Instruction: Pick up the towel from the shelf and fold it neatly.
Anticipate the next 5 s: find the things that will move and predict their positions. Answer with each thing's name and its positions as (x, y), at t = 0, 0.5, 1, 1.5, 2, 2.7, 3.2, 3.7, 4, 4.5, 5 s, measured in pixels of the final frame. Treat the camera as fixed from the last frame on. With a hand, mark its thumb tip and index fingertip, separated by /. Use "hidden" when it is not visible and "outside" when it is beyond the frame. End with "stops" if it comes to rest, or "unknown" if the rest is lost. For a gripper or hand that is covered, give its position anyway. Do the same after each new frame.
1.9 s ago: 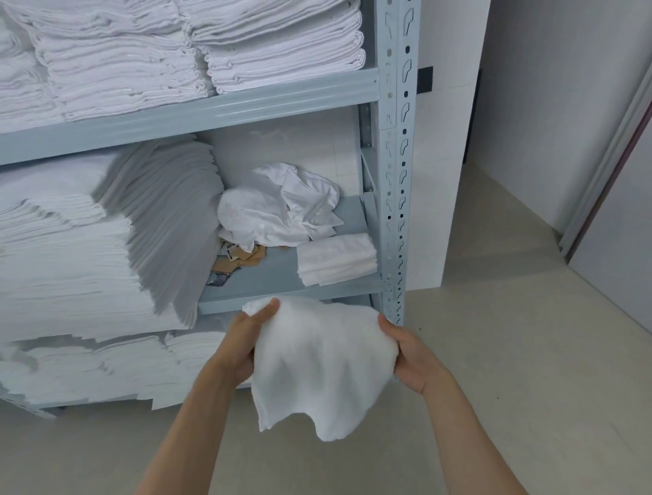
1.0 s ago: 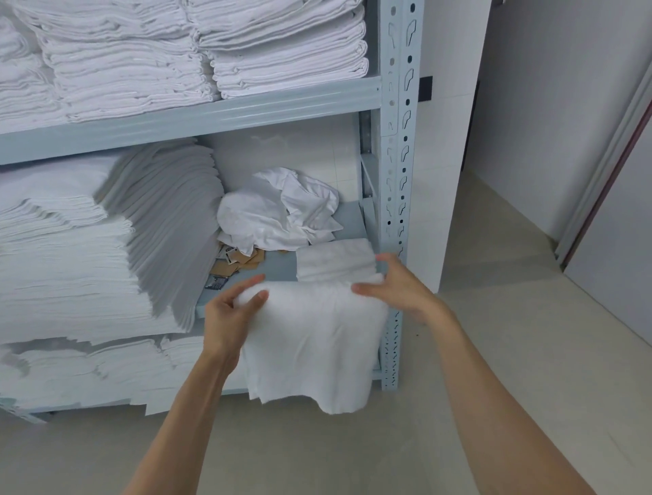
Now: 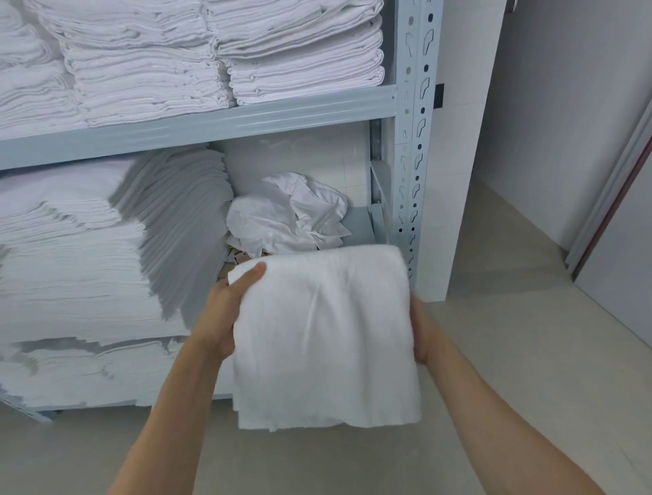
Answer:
white hand towel: (326, 337) (327, 364) (319, 353) (321, 343) (294, 312) (302, 284) (311, 261) (332, 239) (336, 248) stops
left hand: (266, 269)/(272, 276) (250, 325)/(289, 333) (273, 346)/(279, 336) (280, 341)/(280, 324) (230, 306)/(240, 292) (224, 277)/(254, 284) (283, 265)/(282, 264) (308, 239)/(311, 244) (313, 253)/(311, 259) (335, 246)/(335, 236) (341, 253)/(336, 246)
right hand: (394, 271)/(366, 286) (360, 321)/(350, 329) (369, 339)/(357, 329) (362, 329)/(353, 317) (348, 272)/(336, 257) (364, 253)/(338, 267) (345, 261)/(348, 261) (365, 231)/(377, 230) (367, 245)/(381, 237) (351, 242)/(357, 234) (351, 247)/(358, 239)

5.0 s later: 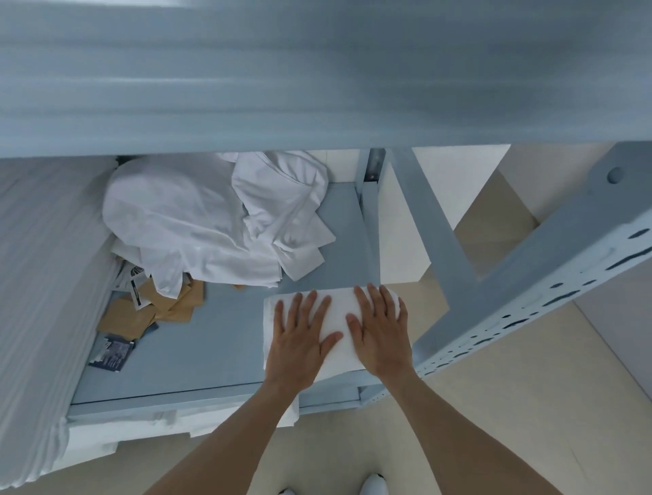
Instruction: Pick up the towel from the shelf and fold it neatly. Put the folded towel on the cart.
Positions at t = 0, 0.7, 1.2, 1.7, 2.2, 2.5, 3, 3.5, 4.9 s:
white hand towel: (334, 329) (336, 339) (336, 339) (336, 339) (336, 339) (336, 339) (332, 337) (331, 330) (329, 371)
small stack of folded white towels: (341, 369) (341, 369) (341, 369) (341, 369) (341, 369) (341, 369) (333, 365) (331, 358) (327, 397)
left hand: (335, 333)/(323, 302) (307, 327)/(302, 302) outside outside outside outside/(253, 493) (279, 336)/(257, 335) (278, 323)/(282, 336) (272, 365)/(280, 369)
right hand: (353, 314)/(361, 289) (370, 325)/(377, 295) outside/(449, 434) outside outside/(509, 482) (445, 466)/(439, 423) (377, 313)/(412, 293) (370, 315)/(378, 313) (383, 372)/(370, 377)

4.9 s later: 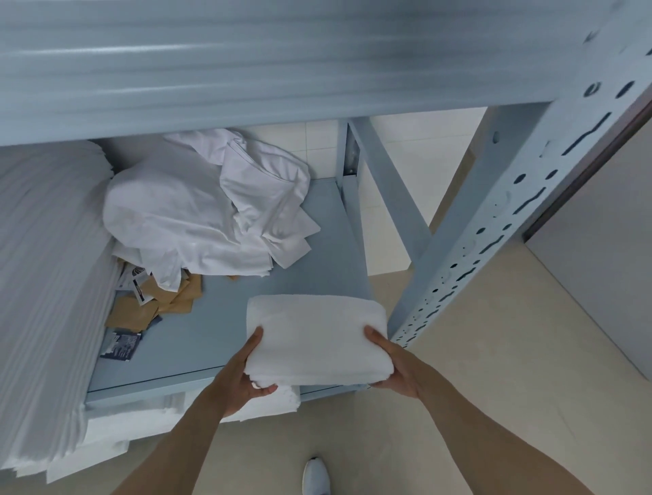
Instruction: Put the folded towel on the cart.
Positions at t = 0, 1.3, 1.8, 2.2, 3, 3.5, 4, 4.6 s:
white hand towel: (318, 337) outside outside outside (633, 1) outside outside outside
small stack of folded white towels: (319, 362) outside outside outside (616, 35) (560, 14) (522, 3) outside
left hand: (266, 333)/(275, 341) outside/(651, 299) outside outside outside/(600, 12) outside outside outside
right hand: (363, 331)/(356, 341) outside outside outside outside/(646, 15) outside outside outside

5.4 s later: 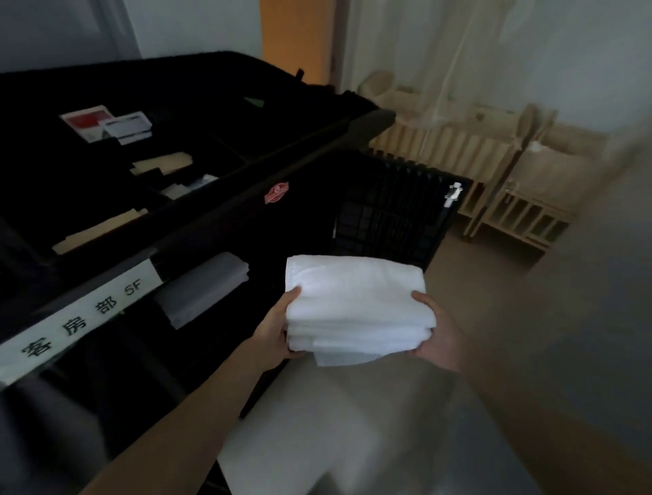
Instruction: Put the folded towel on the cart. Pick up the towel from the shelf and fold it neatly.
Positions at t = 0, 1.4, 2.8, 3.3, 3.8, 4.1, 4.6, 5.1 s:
white hand towel: (358, 292) (211, 260) (205, 263) (205, 274) (204, 267) (206, 270) stops
small stack of folded white towels: (358, 338) (221, 277) (215, 285) (216, 290) (215, 287) stops
left hand: (306, 288)/(311, 302) (155, 282)/(162, 277) (183, 253)/(176, 263) (190, 260)/(183, 260) (186, 253)/(169, 251) (184, 255)/(163, 253) (196, 273)/(196, 272) (183, 308)/(183, 297)
right hand: (402, 298)/(396, 309) (241, 229)/(233, 239) (204, 237)/(202, 232) (198, 252)/(196, 252) (202, 242)/(201, 239) (207, 247)/(210, 248) (219, 252)/(219, 253) (175, 300)/(153, 313)

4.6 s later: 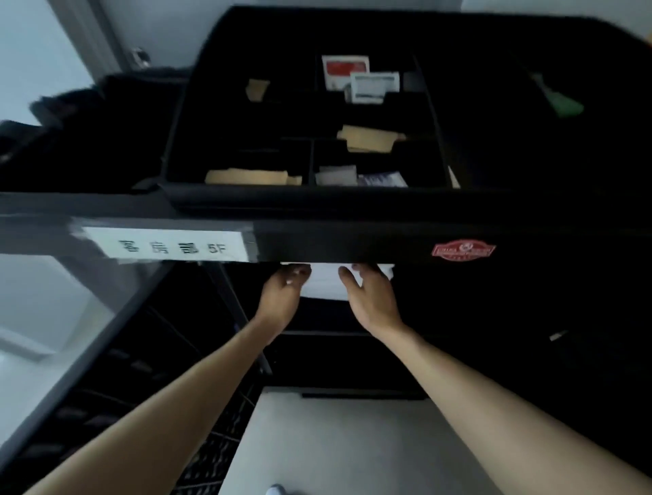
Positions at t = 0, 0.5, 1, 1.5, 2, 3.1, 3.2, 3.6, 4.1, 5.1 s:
left hand: (305, 270)/(311, 268) (163, 322)/(193, 305) outside outside outside outside outside outside outside outside
right hand: (341, 267)/(350, 265) (192, 299)/(180, 292) outside outside outside outside outside outside outside outside

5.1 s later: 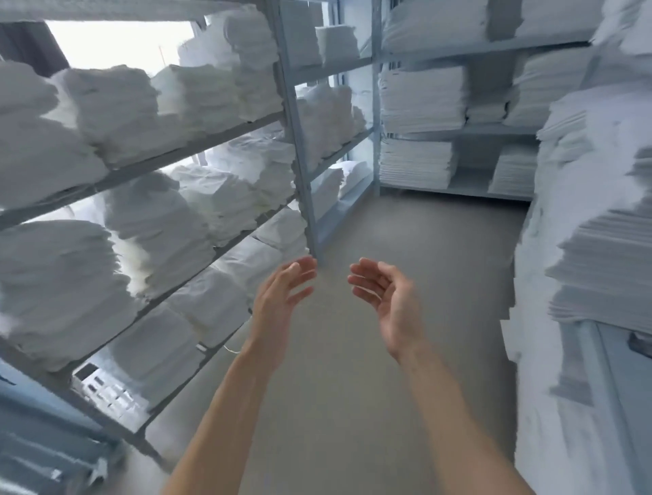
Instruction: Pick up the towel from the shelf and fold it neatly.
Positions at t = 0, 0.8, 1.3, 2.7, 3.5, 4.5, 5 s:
crumpled white cloth: outside outside outside outside outside outside (595, 370)
left hand: (299, 272)/(314, 266) (506, 209)/(521, 213) outside outside outside outside (556, 376)/(598, 400)
right hand: (379, 271)/(359, 267) (557, 224)/(531, 222) outside outside outside unknown

